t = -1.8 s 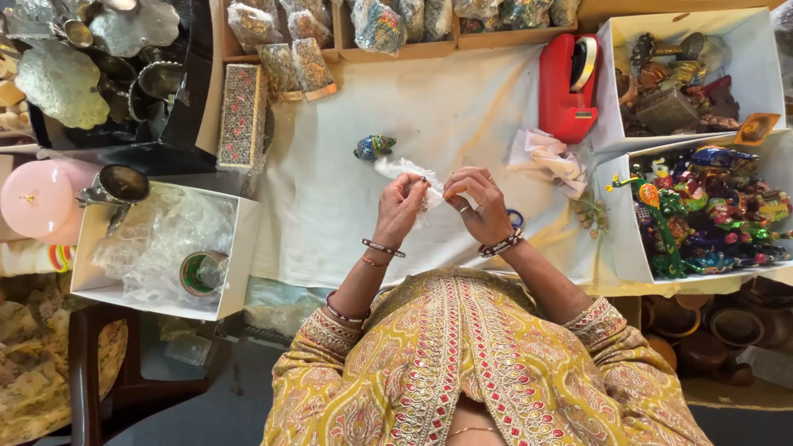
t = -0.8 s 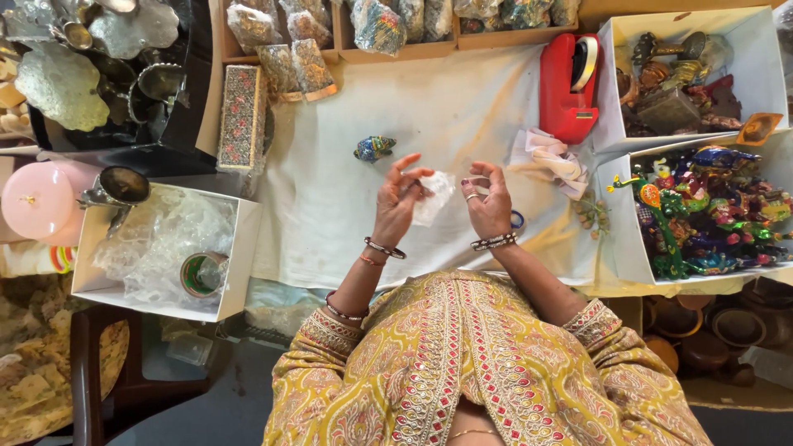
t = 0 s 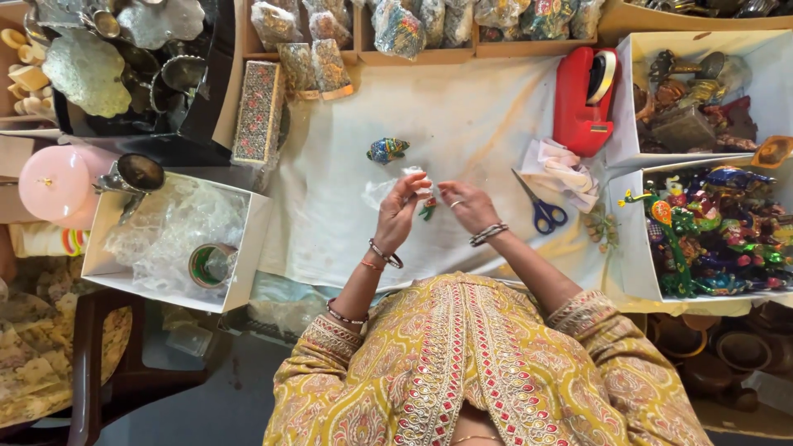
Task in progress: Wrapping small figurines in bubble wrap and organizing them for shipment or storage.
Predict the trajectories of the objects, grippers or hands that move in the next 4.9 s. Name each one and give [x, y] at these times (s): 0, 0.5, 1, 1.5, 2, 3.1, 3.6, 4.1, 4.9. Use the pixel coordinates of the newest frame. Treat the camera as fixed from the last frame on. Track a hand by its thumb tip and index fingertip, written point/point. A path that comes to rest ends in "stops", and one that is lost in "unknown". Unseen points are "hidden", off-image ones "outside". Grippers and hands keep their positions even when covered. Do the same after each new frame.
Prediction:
green elephant figurine: [428, 207] [463, 188] [513, 181] stops
small bubble wrap sheet: [396, 190] [376, 203] [413, 201] [449, 191] [433, 195] [443, 182] [440, 181] [453, 183] [456, 193]
left hand: [417, 195]/[422, 176] [405, 207]/[418, 198] [448, 191]/[458, 176] [446, 200]/[441, 171] [429, 194]/[446, 201] [439, 226]/[438, 207] [439, 227]/[458, 199] [440, 227]/[453, 204] [453, 247]/[457, 235]
right hand: [443, 198]/[440, 184] [466, 205]/[461, 182] [450, 199]/[453, 179] [464, 185]/[458, 184] [454, 202]/[446, 196] [451, 221]/[455, 204] [455, 207]/[449, 193] [463, 215]/[468, 187] [467, 242]/[459, 189]

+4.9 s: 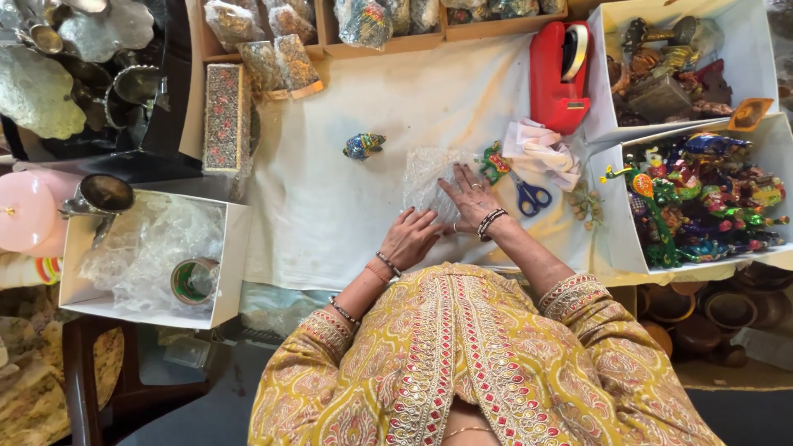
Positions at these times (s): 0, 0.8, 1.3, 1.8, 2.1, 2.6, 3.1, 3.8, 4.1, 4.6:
green elephant figurine: [493, 164] [490, 162] [482, 160] [424, 190] [427, 190] [434, 186] [433, 186] [439, 187] [440, 187] [431, 183]
left hand: [437, 239]/[441, 226] [445, 253]/[456, 226] [445, 253]/[455, 225] [442, 248]/[445, 233] [425, 232]/[431, 215] [433, 207]/[428, 197] [417, 174]/[413, 179] [441, 193]/[437, 186] [443, 195]/[437, 194] [432, 191]/[424, 172]
right hand: [452, 232]/[439, 180] [492, 174]/[501, 149] [478, 165]/[485, 152] [437, 202]/[425, 192] [444, 195]/[435, 185] [445, 202]/[449, 197] [447, 179]/[458, 186] [464, 166]/[468, 165] [463, 166]/[468, 166] [441, 197]/[438, 193]

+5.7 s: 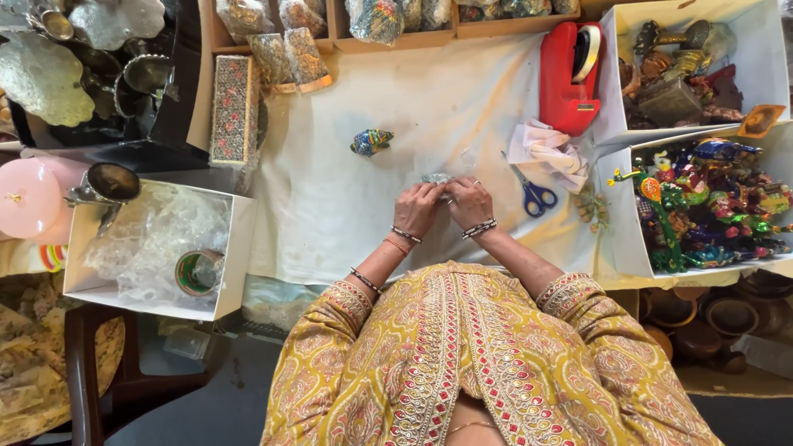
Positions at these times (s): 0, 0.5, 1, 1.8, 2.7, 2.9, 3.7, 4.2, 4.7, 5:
left hand: [442, 199]/[443, 187] [442, 195]/[444, 190] [452, 201]/[436, 184] [422, 204]/[411, 178] [427, 188]/[424, 187] [435, 192]/[431, 191] [444, 198]/[444, 188] [428, 186]/[428, 181] [442, 194]/[438, 180] [438, 193]/[443, 183]
right hand: [450, 192]/[444, 187] [465, 195]/[465, 190] [449, 178]/[454, 167] [444, 188]/[441, 184] [447, 190]/[441, 186] [447, 190]/[444, 187] [449, 184]/[447, 182] [445, 186]/[446, 184] [450, 186]/[446, 182] [448, 196]/[446, 189]

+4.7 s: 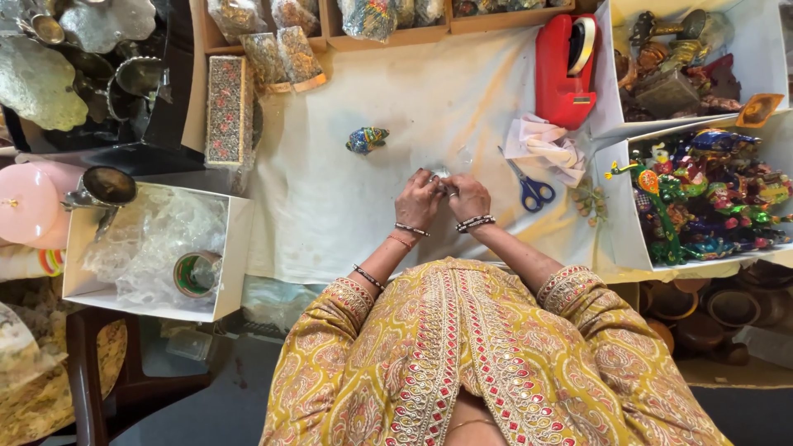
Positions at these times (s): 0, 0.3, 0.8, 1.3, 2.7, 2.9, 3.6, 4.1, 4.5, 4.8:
strip of clear tape: hidden hidden hidden hidden hidden [589, 88] [591, 82] [585, 107] [579, 122] [500, 155]
right hand: [449, 184]/[445, 180] [446, 194]/[444, 187] [452, 187]/[450, 186] [474, 181]/[473, 175] [561, 112]/[559, 108] [601, 83]/[602, 81] [595, 90]/[599, 97] [584, 109]/[581, 119] [586, 124]/[587, 124] [505, 151]/[504, 156]

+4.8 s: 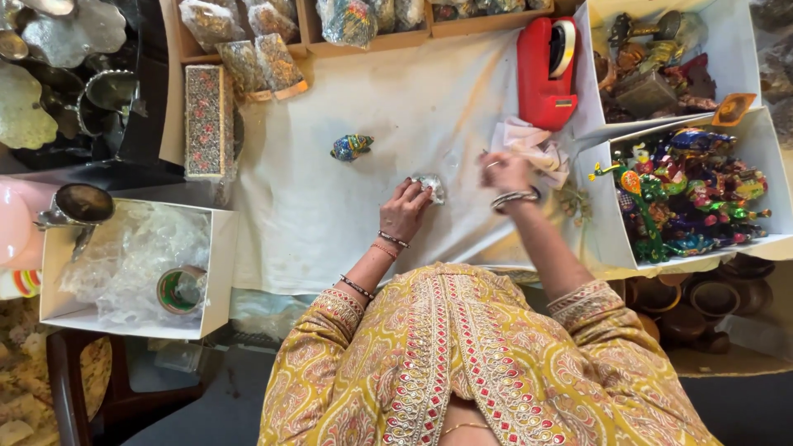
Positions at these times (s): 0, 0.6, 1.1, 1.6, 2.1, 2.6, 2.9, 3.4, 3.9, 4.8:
green elephant figurine: [431, 190] hidden hidden hidden [428, 192] [408, 179] [430, 217] [434, 209] [495, 60] outside
small bubble wrap sheet: [431, 188] [423, 183] [424, 184] [427, 189] [428, 191] [408, 178] [430, 215] [434, 208] [495, 58] outside
strip of clear tape: [482, 159] [430, 186] [430, 189] [437, 199] hidden hidden hidden hidden hidden hidden
left hand: [427, 199]/[429, 191] [427, 200]/[422, 193] [427, 200]/[425, 186] [432, 207]/[424, 186] [428, 208]/[422, 184] [394, 176]/[409, 181] [421, 200]/[426, 210] [416, 192]/[421, 201] [401, 188]/[395, 200] [402, 181]/[396, 193]
right hand: [486, 154]/[486, 160] [428, 185]/[433, 196] [428, 187]/[435, 198] [432, 198]/[445, 215] [437, 206]/[445, 209] [444, 197]/[446, 205] [439, 198]/[439, 182] [446, 200]/[440, 193] [510, 61]/[509, 52] outside

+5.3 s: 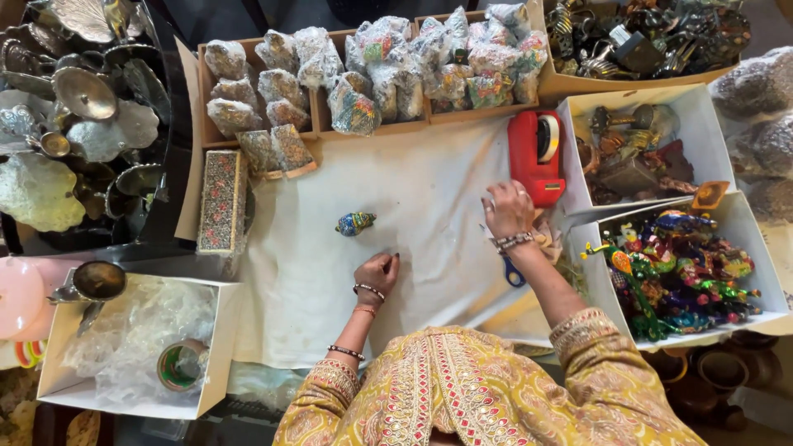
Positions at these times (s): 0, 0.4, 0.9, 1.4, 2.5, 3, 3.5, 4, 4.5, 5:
crumpled pale pink cloth: [535, 230] [514, 237] [447, 258] [448, 279] [453, 283] [463, 280] [460, 274] [449, 284] [445, 290] [455, 305]
left hand: [396, 256]/[391, 267] [397, 259]/[392, 271] [393, 261]/[389, 269] [353, 253]/[324, 234] [364, 271]/[336, 249] [378, 292]/[352, 272] [398, 315]/[373, 295] [395, 326]/[375, 310] [306, 375]/[303, 373] [315, 367]/[322, 370]
right hand: [485, 200]/[491, 189] [508, 238]/[502, 218] [453, 250]/[445, 239] [436, 294]/[436, 263] [441, 294]/[437, 266] [452, 302]/[441, 278] [451, 298]/[439, 278] [450, 300]/[436, 282] [446, 308]/[433, 286] [453, 322]/[441, 295]

